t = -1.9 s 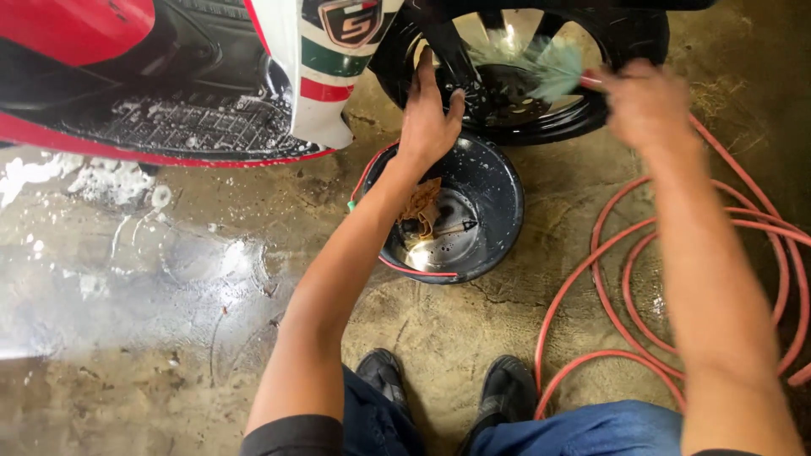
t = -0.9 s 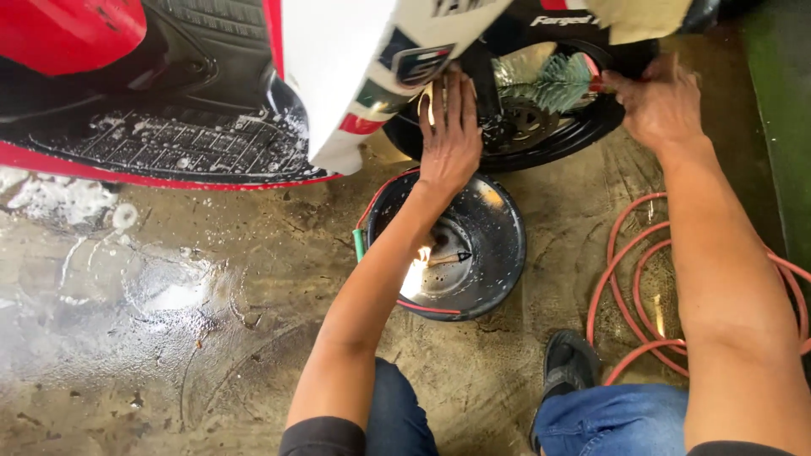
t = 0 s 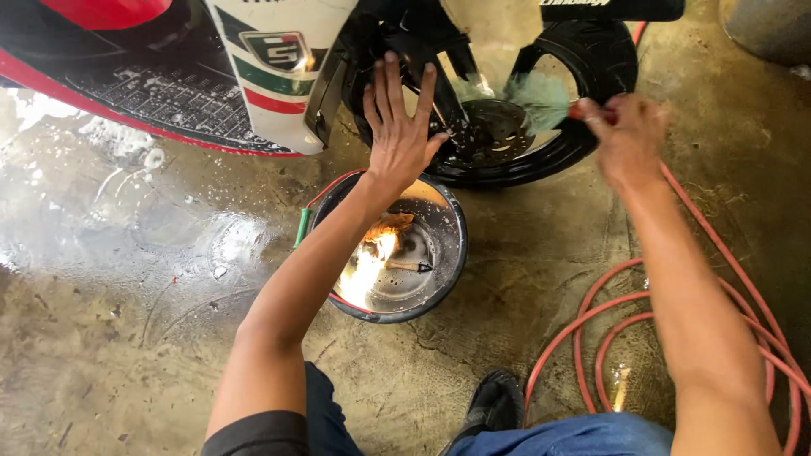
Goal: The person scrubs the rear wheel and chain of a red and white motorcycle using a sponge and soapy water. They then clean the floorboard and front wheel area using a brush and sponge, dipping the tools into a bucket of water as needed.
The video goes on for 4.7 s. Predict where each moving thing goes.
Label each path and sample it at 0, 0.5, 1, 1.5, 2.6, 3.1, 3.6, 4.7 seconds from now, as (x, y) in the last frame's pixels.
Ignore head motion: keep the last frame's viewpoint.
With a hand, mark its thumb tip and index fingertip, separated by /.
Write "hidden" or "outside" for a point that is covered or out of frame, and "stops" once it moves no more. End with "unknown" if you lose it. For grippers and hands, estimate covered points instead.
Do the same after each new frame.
green bristle wheel brush with red handle: (539, 99) (526, 99) (551, 97) (493, 81) (474, 70) (563, 56) (432, 26) (434, 3)
left hand: (450, 128)/(425, 65) (436, 120)/(399, 64) (417, 103)/(379, 41) (403, 103)/(366, 39) (406, 96)/(375, 38) (391, 69)/(365, 23) (381, 65)/(361, 10) (377, 68)/(379, 5)
right hand: (587, 108)/(594, 107) (575, 101)/(582, 111) (612, 120)/(592, 97) (562, 107)/(529, 78) (534, 88)/(537, 77) (630, 96)/(636, 75) (482, 72)/(480, 61) (505, 7)/(506, 9)

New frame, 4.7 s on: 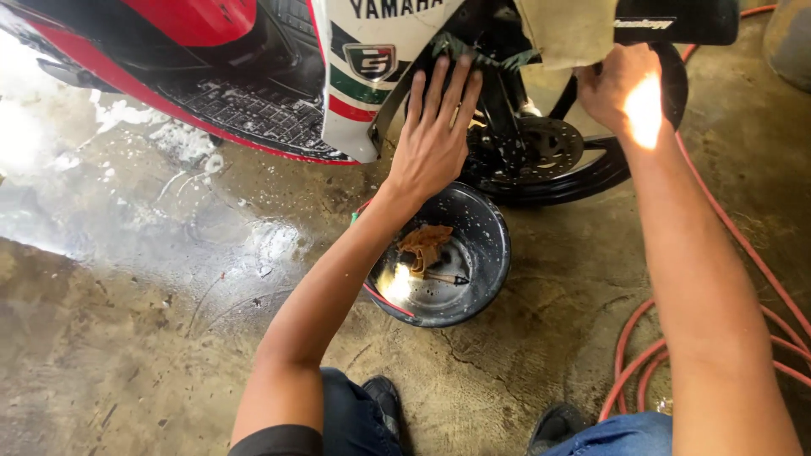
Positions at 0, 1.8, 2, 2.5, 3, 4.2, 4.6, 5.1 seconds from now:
green bristle wheel brush with red handle: (509, 58) (490, 73) (458, 49) (433, 82) (417, 89) (386, 86) (402, 65) (395, 70)
left hand: (459, 125)/(471, 67) (429, 103)/(419, 57) (429, 103)/(424, 58) (426, 107)/(419, 63) (425, 109)/(420, 65) (415, 116)/(411, 72) stops
right hand: (588, 60)/(590, 62) (606, 92)/(606, 64) (536, 68)/(542, 34) (561, 109)/(559, 78) (488, 149)/(490, 143) (494, 128)/(500, 125) (497, 96)/(503, 95) (497, 99)/(507, 91)

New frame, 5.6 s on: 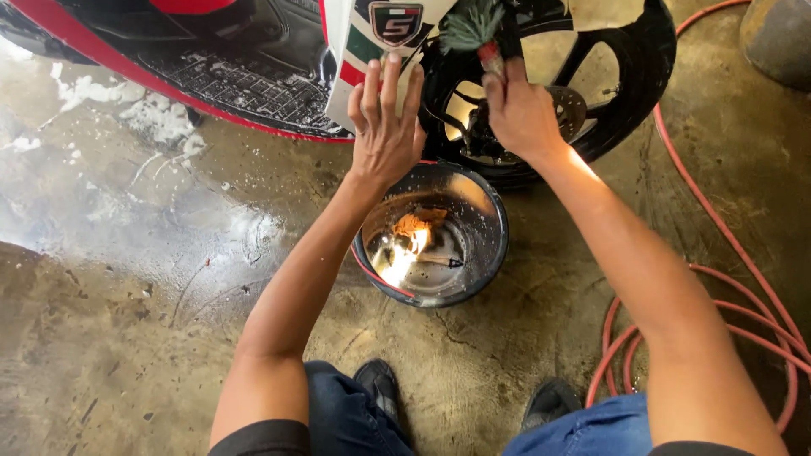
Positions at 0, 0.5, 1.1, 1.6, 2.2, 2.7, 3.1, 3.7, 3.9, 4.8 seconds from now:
green bristle wheel brush with red handle: (474, 25) (547, 168) (438, 189) stops
black bucket with red handle: (431, 234) (431, 234) (431, 234) (431, 234) (431, 234) (428, 212) (450, 223) (534, 229) (563, 228) (480, 225)
small wooden detail brush with black tip: (440, 260) (440, 260) (440, 260) (446, 232) (454, 199) (497, 82) (499, 93) (516, 79) (553, 57) (481, 75)
left hand: (415, 120)/(418, 74) (433, 169)/(446, 130) (404, 206)/(401, 193) (410, 228)/(410, 221) (435, 221)/(430, 192) (389, 188)/(406, 149) (408, 193)/(421, 172) (471, 205)/(473, 188) (497, 209)/(495, 195) (424, 129)/(428, 107)
right hand: (494, 87)/(503, 92) (619, 217)/(635, 219) (503, 161)/(502, 151) (473, 268)/(464, 258) (480, 239)/(478, 225) (529, 113)/(534, 110) (511, 130)/(514, 129) (514, 129)/(514, 130) (523, 138)/(517, 130) (478, 136)/(484, 132)

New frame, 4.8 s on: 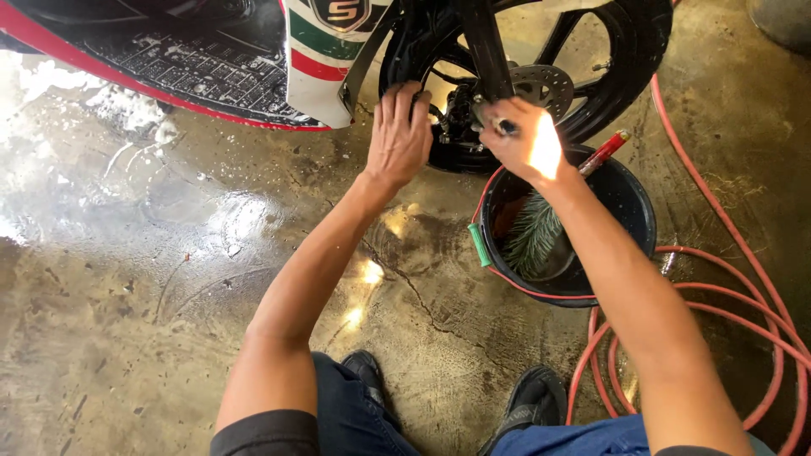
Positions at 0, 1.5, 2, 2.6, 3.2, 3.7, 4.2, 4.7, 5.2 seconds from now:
small wooden detail brush with black tip: (495, 122) (466, 182) hidden hidden hidden hidden hidden hidden hidden
orange wash cloth: (507, 218) hidden hidden (482, 203) (473, 63) (443, 77) (434, 94) (400, 60) (383, 24)
left hand: (423, 116)/(427, 93) (438, 204)/(436, 192) (431, 226)/(433, 202) (464, 209)/(465, 182) (435, 110)/(440, 91) (432, 113)/(429, 93) (429, 115)/(421, 89) (406, 80)/(410, 83) (418, 67)/(406, 47)
right hand: (481, 127)/(487, 122) (458, 200)/(481, 206) (470, 231)/(456, 211) (495, 166)/(481, 180) (509, 73)/(509, 60) (445, 93)/(454, 63) (448, 96)/(456, 61) (434, 78)/(438, 46) (417, 86)/(427, 29)

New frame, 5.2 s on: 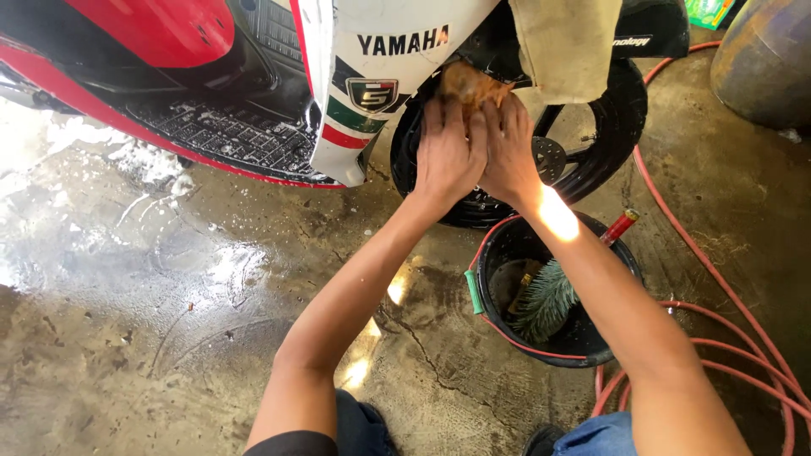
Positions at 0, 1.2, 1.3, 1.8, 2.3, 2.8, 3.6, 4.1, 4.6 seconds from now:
black bucket with red handle: (559, 289) (559, 289) (559, 289) (559, 289) (559, 289) (559, 289) (605, 252) (666, 227) (666, 227)
orange wash cloth: (471, 86) (504, 123) (500, 111) (510, 133) (501, 149) (486, 145) (494, 167) (486, 182) (465, 167)
left hand: (478, 120)/(464, 103) (419, 102)/(438, 76) (419, 107)/(439, 78) (417, 114)/(441, 85) (438, 164)/(448, 141) (479, 161)/(454, 137) (486, 165)/(481, 150) (483, 178)/(478, 159) (433, 169)/(440, 153)
right hand: (466, 136)/(482, 88) (497, 136)/(517, 121) (495, 122)/(518, 109) (502, 145)/(515, 137) (498, 146)/(515, 134) (478, 162)/(491, 145) (507, 282)/(511, 252) (512, 208)/(535, 176) (480, 170)/(483, 168)

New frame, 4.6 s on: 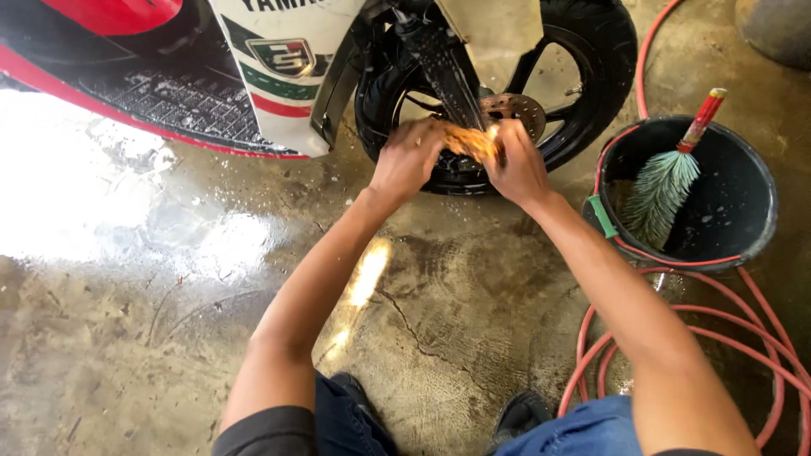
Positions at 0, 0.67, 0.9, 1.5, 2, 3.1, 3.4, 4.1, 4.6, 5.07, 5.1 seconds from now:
orange wash cloth: (470, 141) (478, 115) (455, 57) (464, 107) (476, 126) (524, 132) (504, 119) (485, 123) (453, 125) (435, 108) (428, 108)
left hand: (437, 144)/(443, 126) (442, 139)/(437, 108) (442, 148)/(434, 110) (449, 144)/(434, 113) (450, 140)/(432, 108) (460, 163)/(461, 136) (452, 151)/(436, 154) (448, 132)/(445, 117) (437, 137)/(443, 127) (434, 132)/(434, 106) (436, 133)/(437, 109)
right hand: (487, 143)/(490, 140) (461, 121)/(469, 98) (455, 67)/(467, 43) (468, 107)/(491, 87) (477, 136)/(492, 103) (518, 139)/(527, 109) (484, 145)/(493, 106) (460, 137)/(473, 111) (477, 128)/(449, 105) (460, 130)/(445, 117) (459, 132)/(445, 118)

